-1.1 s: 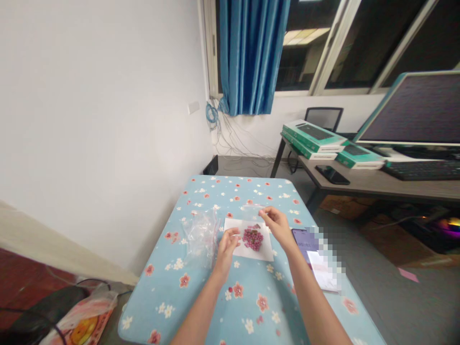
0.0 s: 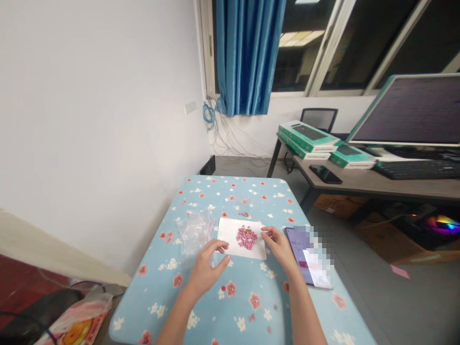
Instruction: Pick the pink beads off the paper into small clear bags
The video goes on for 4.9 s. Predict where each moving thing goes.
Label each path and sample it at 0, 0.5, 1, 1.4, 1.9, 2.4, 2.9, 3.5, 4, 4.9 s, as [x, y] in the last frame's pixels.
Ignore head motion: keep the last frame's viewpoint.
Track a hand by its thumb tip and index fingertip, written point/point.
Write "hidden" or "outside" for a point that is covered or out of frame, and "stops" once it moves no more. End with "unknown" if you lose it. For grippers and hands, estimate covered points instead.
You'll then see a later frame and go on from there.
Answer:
small clear zip bag: hidden hidden [206, 244] [217, 240] [230, 242] [232, 245] stops
left hand: [227, 254]/[228, 246] [204, 269]/[208, 242] [207, 266]/[211, 244] [226, 256]/[224, 229] [239, 251]/[236, 231] [241, 256]/[236, 240] stops
right hand: [262, 232]/[261, 230] [260, 243]/[255, 240] [257, 248]/[256, 247] [251, 251]/[256, 253] [253, 249]/[256, 252] [254, 248]/[255, 251] [246, 245]/[244, 245] [255, 248]/[255, 249] [256, 246]/[257, 248] [257, 243]/[254, 241]

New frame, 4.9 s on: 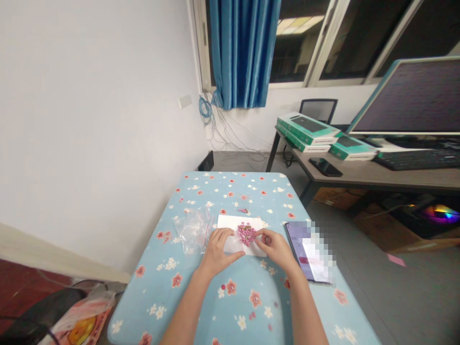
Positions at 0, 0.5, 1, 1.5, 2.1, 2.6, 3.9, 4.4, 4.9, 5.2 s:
right hand: [256, 240]/[254, 238] [259, 241]/[257, 241] [258, 240]/[258, 242] [244, 241]/[244, 243] [258, 240]/[256, 239] [254, 242]/[255, 243] [244, 241]/[244, 242] [256, 241]/[251, 237] [254, 241]/[251, 241] [253, 238]/[252, 240]

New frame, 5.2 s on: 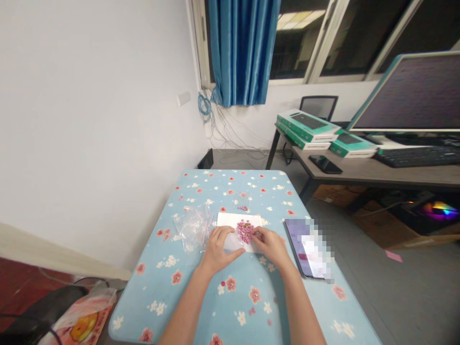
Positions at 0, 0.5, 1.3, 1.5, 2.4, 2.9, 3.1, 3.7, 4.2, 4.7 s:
left hand: [242, 249]/[235, 233] [243, 249]/[235, 233] [241, 248]/[234, 232] [241, 248]/[234, 231] [240, 247]/[233, 231] [240, 246]/[233, 231] [240, 246]/[233, 230] [242, 248]/[234, 231] [232, 237]/[228, 227] [227, 225]/[235, 232]
right hand: [253, 235]/[251, 237] [248, 234]/[247, 234] [252, 235]/[247, 232] [253, 234]/[246, 233] [253, 223]/[249, 223] [250, 222]/[247, 222] [247, 219]/[247, 219] [246, 234]/[246, 235] [246, 231]/[245, 231] [244, 233]/[245, 236]

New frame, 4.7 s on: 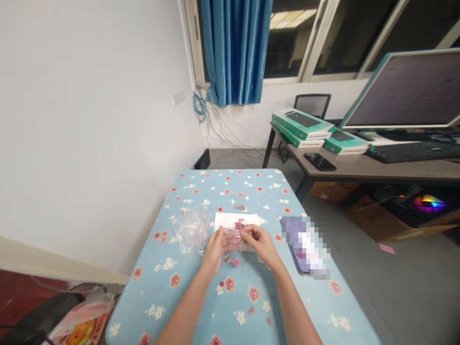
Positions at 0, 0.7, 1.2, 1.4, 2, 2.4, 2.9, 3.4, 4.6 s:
small clear zip bag: [231, 246] [230, 247] [234, 250] [234, 249] [233, 249] [233, 249] [227, 232] [241, 197] [241, 199]
left hand: [224, 225]/[232, 232] [225, 230]/[227, 239] [232, 233]/[231, 241] [231, 234]/[230, 242] [234, 236]/[232, 238] [234, 236]/[230, 241] [209, 222]/[210, 220] [221, 227]/[221, 227] [206, 233]/[205, 227]
right hand: [241, 232]/[242, 235] [238, 237]/[242, 242] [236, 238]/[240, 244] [235, 238]/[238, 244] [237, 237]/[240, 245] [236, 241]/[239, 247] [235, 235]/[237, 242] [243, 200]/[245, 204] [258, 223]/[257, 225]

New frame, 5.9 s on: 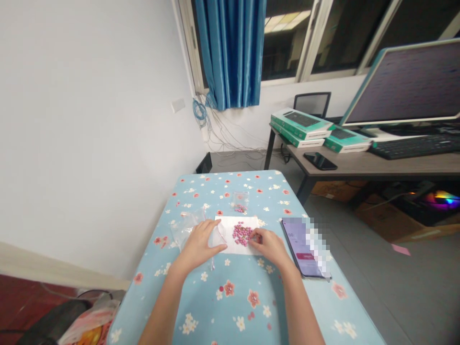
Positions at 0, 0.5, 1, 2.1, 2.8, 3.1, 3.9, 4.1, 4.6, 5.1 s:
small clear zip bag: [217, 235] [230, 239] [230, 239] [233, 243] stops
left hand: [224, 246]/[222, 222] [236, 245]/[232, 224] [236, 245]/[230, 224] [238, 249]/[236, 230] [240, 250]/[233, 226] [239, 249]/[233, 226] [241, 251]/[235, 227] [242, 252]/[235, 228] [240, 250]/[233, 226] [239, 251]/[230, 230]
right hand: [252, 241]/[251, 241] [252, 240]/[252, 242] [251, 238]/[252, 241] [242, 239]/[241, 239] [251, 236]/[248, 235] [250, 241]/[248, 239] [245, 235]/[245, 236] [240, 237]/[240, 237] [249, 243]/[251, 243] [253, 253]/[252, 252]

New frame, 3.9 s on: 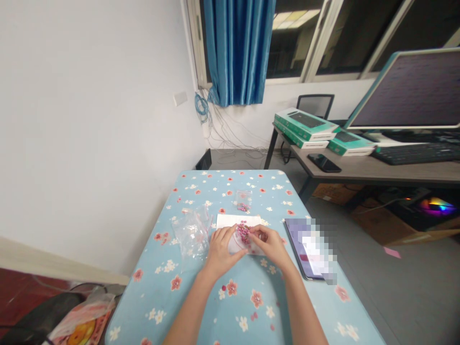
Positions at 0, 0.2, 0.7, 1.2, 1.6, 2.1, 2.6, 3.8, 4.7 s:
left hand: [244, 250]/[238, 226] [245, 251]/[239, 226] [243, 249]/[237, 224] [241, 250]/[233, 229] [244, 252]/[233, 239] stops
right hand: [249, 234]/[249, 235] [244, 236]/[243, 236] [253, 243]/[254, 243] [256, 253]/[255, 252] [251, 242]/[251, 244] [242, 240]/[241, 240] [253, 239]/[252, 238] [255, 263]/[254, 264] [250, 234]/[249, 233]

